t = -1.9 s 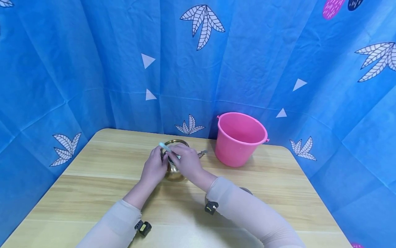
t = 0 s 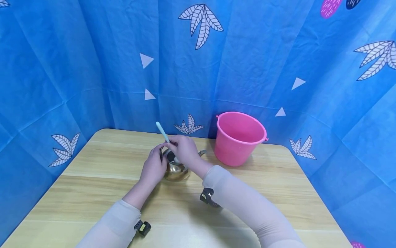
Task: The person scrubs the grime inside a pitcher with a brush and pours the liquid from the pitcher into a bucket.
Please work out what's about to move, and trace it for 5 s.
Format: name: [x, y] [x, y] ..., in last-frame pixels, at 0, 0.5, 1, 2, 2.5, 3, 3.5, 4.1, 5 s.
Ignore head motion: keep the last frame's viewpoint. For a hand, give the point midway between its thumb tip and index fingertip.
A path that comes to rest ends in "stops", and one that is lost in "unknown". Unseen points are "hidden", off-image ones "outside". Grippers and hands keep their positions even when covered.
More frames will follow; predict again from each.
sponge brush with light blue handle: [171, 147] [173, 146] [176, 147] [179, 145] [180, 145] [182, 144] [183, 142] [188, 137] [196, 134]
right hand: [161, 144] [163, 141] [168, 140] [174, 136] [176, 135] [178, 135] [180, 134] [185, 129] [195, 124]

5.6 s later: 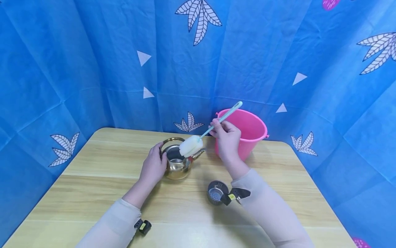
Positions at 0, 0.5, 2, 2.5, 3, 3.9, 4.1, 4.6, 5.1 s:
sponge brush with light blue handle: [209, 130] [222, 129] [264, 139] [271, 144] [275, 149] [279, 159] [279, 160] [278, 164] [276, 167]
right hand: [211, 119] [224, 118] [271, 131] [277, 136] [281, 141] [287, 152] [287, 154] [286, 158] [284, 162]

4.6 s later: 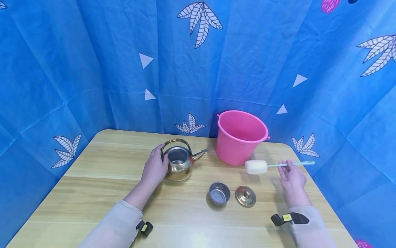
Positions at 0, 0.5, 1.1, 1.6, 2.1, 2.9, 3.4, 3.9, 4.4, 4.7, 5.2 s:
sponge brush with light blue handle: [279, 165] [276, 169] [275, 173] [274, 175] [272, 177] [271, 177] [269, 174] stops
right hand: [287, 159] [286, 164] [285, 168] [284, 169] [281, 172] [280, 177] [282, 179] [284, 179] [288, 174] [289, 170] [287, 165]

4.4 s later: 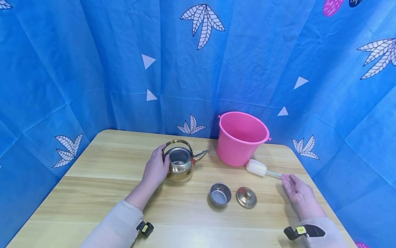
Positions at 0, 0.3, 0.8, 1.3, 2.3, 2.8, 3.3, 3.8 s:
right hand: [288, 175] [290, 171] [288, 166] [284, 161] [268, 152] [251, 149] [241, 147] [231, 147]

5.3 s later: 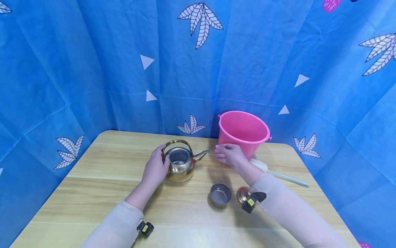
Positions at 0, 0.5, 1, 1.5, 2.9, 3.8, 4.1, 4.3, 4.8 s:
right hand: [214, 147] [209, 149] [205, 151] [201, 151] [196, 158] [194, 159] [194, 160] [195, 160] [198, 160]

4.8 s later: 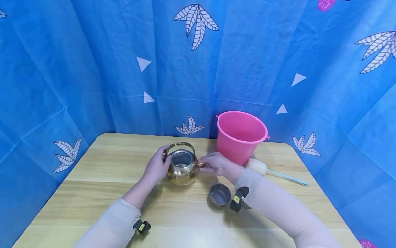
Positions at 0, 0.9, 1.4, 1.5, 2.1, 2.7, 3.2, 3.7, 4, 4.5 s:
gold metal teapot pitcher: [182, 167] [187, 165] [191, 160] [192, 158] [199, 147] [210, 133] [220, 121] [226, 115] [229, 114] [232, 114]
left hand: [167, 150] [171, 147] [176, 141] [177, 140] [186, 127] [196, 112] [206, 103] [214, 98] [217, 98] [220, 103]
right hand: [196, 161] [201, 159] [207, 155] [208, 154] [216, 143] [226, 128] [237, 117] [242, 112] [246, 109] [251, 110]

